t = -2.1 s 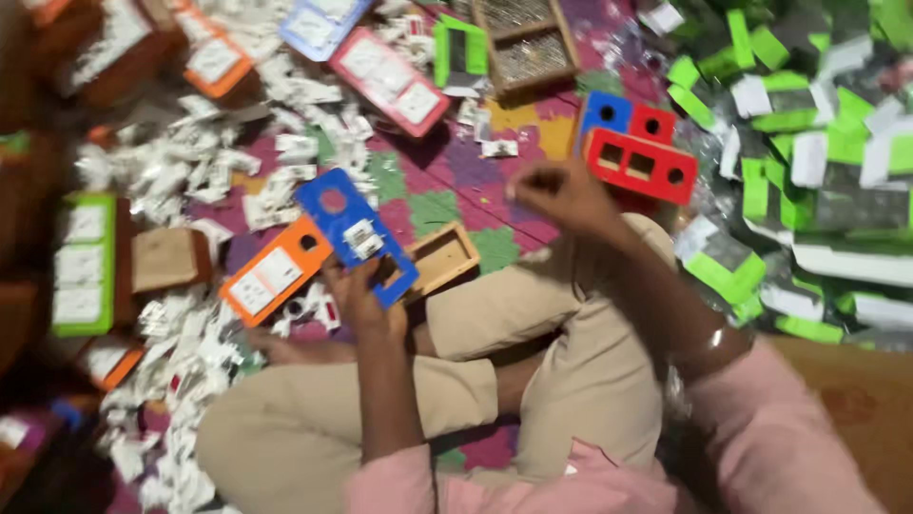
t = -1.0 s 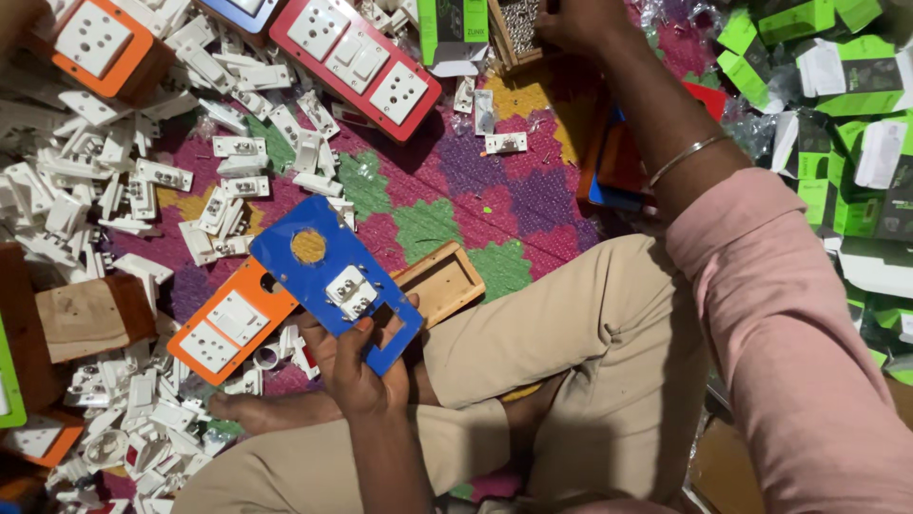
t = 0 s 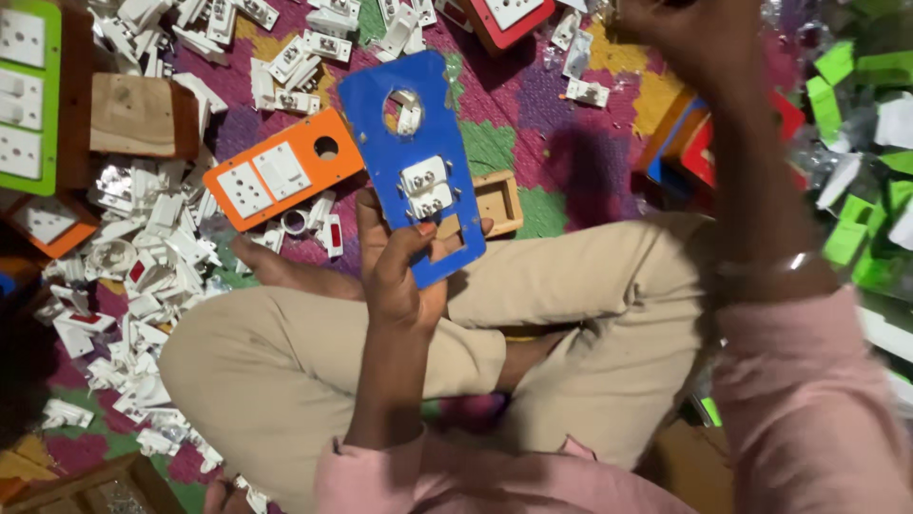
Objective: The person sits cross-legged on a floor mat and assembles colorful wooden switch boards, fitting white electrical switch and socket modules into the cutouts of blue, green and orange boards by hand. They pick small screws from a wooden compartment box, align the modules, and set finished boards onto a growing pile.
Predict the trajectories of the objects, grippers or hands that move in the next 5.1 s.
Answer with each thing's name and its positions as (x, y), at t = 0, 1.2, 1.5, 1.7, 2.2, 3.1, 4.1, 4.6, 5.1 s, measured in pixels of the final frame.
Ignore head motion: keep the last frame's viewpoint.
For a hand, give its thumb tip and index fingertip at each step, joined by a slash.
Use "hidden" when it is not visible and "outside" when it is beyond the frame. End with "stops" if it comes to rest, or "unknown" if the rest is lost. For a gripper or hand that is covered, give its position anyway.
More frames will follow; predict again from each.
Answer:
blue switch board plate with white modules: (414, 168) (445, 238) (447, 240) (442, 242) (429, 239) (399, 230) (364, 235) (381, 239) (427, 222)
left hand: (430, 233)/(397, 187) (446, 289)/(419, 255) (448, 293)/(421, 248) (446, 298)/(420, 250) (436, 295)/(406, 251) (416, 298)/(377, 241) (387, 306)/(358, 235) (395, 292)/(377, 232) (428, 273)/(402, 237)
right hand: (634, 18)/(637, 6) (483, 251)/(480, 243) (477, 253)/(483, 242) (475, 260)/(490, 245) (470, 287)/(479, 261) (457, 305)/(460, 252) unknown

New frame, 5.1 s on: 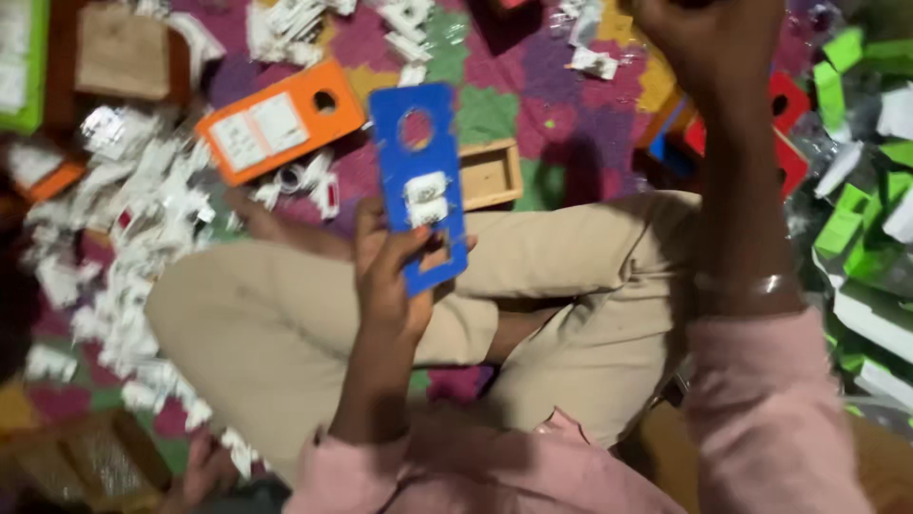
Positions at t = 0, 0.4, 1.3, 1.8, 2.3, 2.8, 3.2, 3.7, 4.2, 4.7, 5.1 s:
blue switch board plate with white modules: (421, 183) (436, 187) (449, 191) stops
left hand: (419, 235)/(395, 197) (430, 235)/(412, 205) (443, 240)/(426, 206) (442, 240)/(432, 209) (442, 234)/(432, 207) (441, 236)/(432, 208) stops

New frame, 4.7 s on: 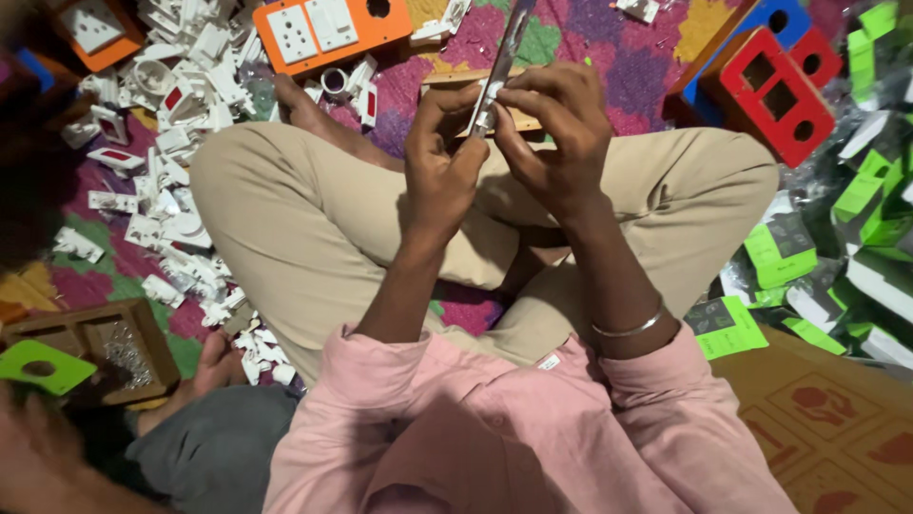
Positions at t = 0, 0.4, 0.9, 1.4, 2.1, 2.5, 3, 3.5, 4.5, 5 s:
blue switch board plate with white modules: (498, 74) (497, 76) (491, 72) (489, 66) (485, 99) (490, 96) (496, 88) (499, 86) (512, 102) (516, 102)
left hand: (481, 133)/(477, 97) (480, 138)/(477, 99) (472, 137)/(470, 94) (477, 119)/(468, 89) (471, 137)/(462, 82) (474, 136)/(466, 89) (488, 120)/(478, 77) (490, 120)/(481, 81) (491, 156)/(481, 101) (492, 158)/(484, 108)
right hand: (498, 110)/(504, 92) (501, 113)/(508, 93) (494, 110)/(501, 91) (494, 101)/(505, 81) (488, 115)/(495, 92) (489, 107)/(502, 93) (495, 103)/(501, 82) (499, 98)/(506, 83) (523, 127)/(529, 109) (506, 140)/(515, 125)

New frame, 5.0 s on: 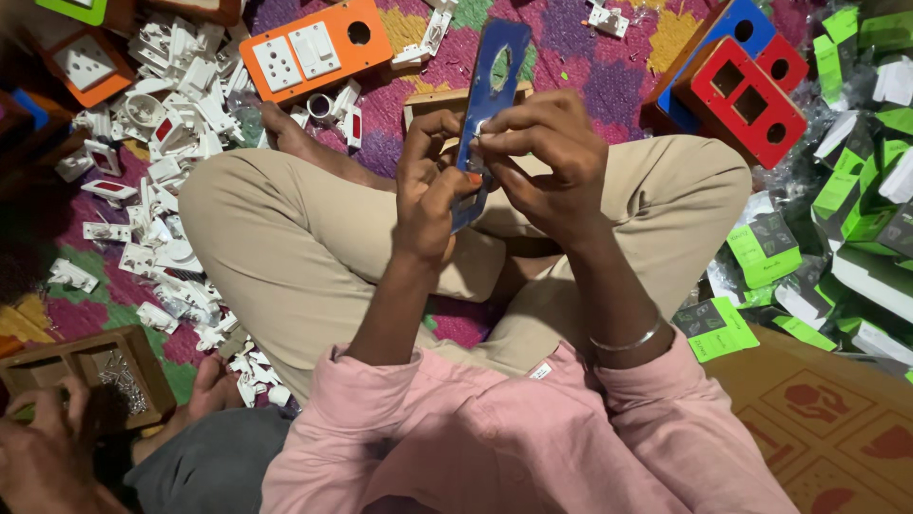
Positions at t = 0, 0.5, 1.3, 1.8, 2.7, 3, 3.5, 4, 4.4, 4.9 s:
blue switch board plate with white modules: (488, 121) (488, 115) (488, 108) (492, 111) (496, 115) (494, 120) (496, 118) (496, 118) (493, 98) (487, 87)
left hand: (470, 174)/(459, 128) (470, 177)/(458, 133) (466, 174)/(461, 130) (475, 180)/(469, 134) (480, 182)/(474, 142) (478, 187)/(474, 141) (480, 184)/(475, 145) (483, 182)/(481, 140) (507, 128)/(486, 93) (500, 116)/(487, 93)
right hand: (481, 157)/(486, 143) (483, 151)/(490, 129) (478, 145)/(490, 127) (510, 133)/(518, 84) (508, 137)/(529, 74) (513, 131)/(531, 70) (505, 146)/(531, 75) (504, 147)/(536, 80) (495, 120)/(505, 93) (494, 104)/(496, 96)

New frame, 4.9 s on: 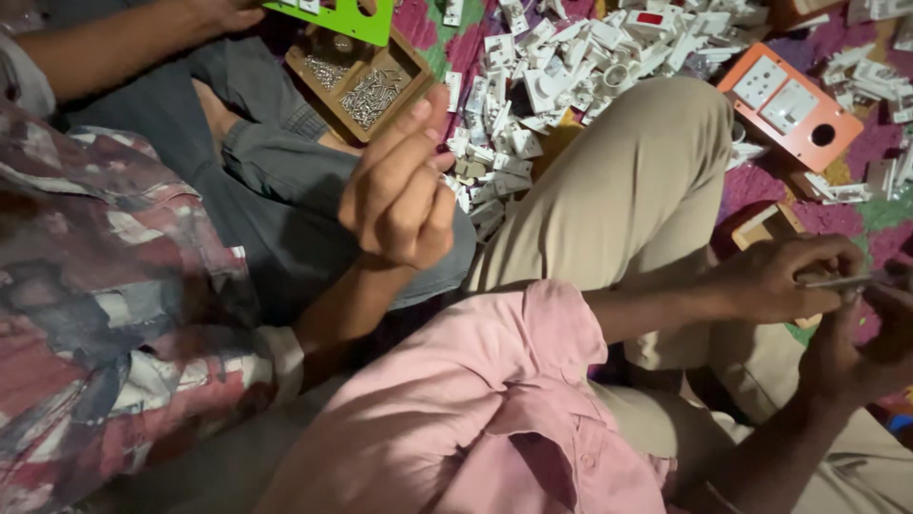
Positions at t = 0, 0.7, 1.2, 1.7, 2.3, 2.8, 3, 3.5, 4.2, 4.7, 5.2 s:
blue switch board plate with white modules: (865, 280) (870, 291) (864, 293) (867, 298) (818, 298) (822, 256) (832, 265) (872, 271) (869, 286) (859, 294) (834, 293)
left hand: (840, 303)/(853, 281) (840, 313)/(856, 275) (824, 317)/(843, 283) (824, 317)/(849, 279) (790, 290)/(808, 268) (764, 272)/(802, 238) (778, 283)/(813, 248) (793, 291)/(825, 267) (788, 302)/(825, 280) (787, 308)/(822, 289) (771, 302)/(808, 284)
right hand: (850, 294)/(859, 291) (871, 308)/(887, 297) (869, 305)/(877, 297) (871, 311)/(884, 295) outside outside (881, 318)/outside (831, 289)/outside (856, 300)/outside (861, 307)/outside (845, 315)/(898, 311)

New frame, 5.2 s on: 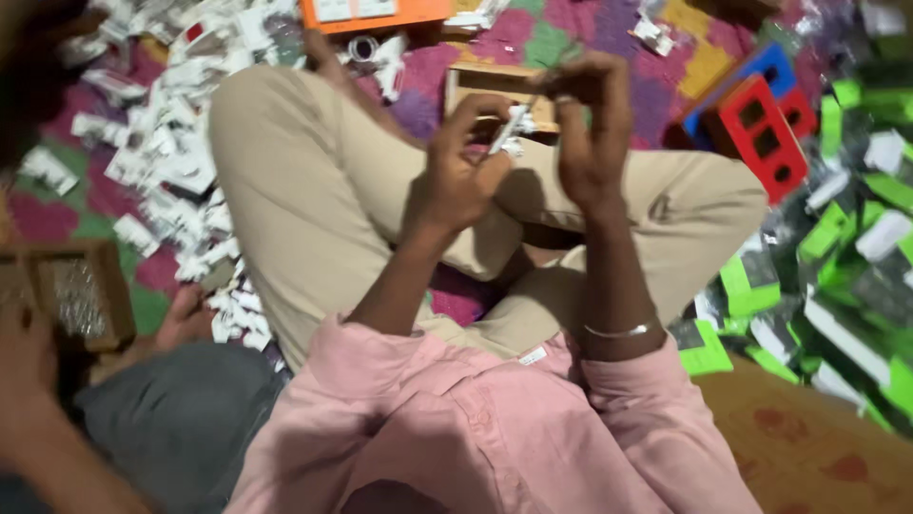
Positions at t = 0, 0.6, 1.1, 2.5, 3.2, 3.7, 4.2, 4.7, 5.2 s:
blue switch board plate with white modules: (528, 103) (563, 66) (564, 60) (532, 103) (548, 112) (576, 121) (571, 106) (571, 107) (550, 86)
left hand: (504, 149)/(508, 113) (542, 117)/(533, 75) (542, 120)/(536, 83) (502, 162)/(505, 124) (509, 174)/(514, 132) (534, 181)/(536, 137) (558, 150)/(542, 97) (552, 156)/(549, 109) (539, 146)/(527, 106)
right hand: (551, 109)/(570, 77) (577, 82)/(582, 55) (576, 88)/(596, 50) (535, 125)/(571, 77) (548, 139)/(600, 86) (602, 134)/(651, 87) (600, 132)/(600, 114) (568, 126)/(582, 98) (536, 125)/(556, 104)

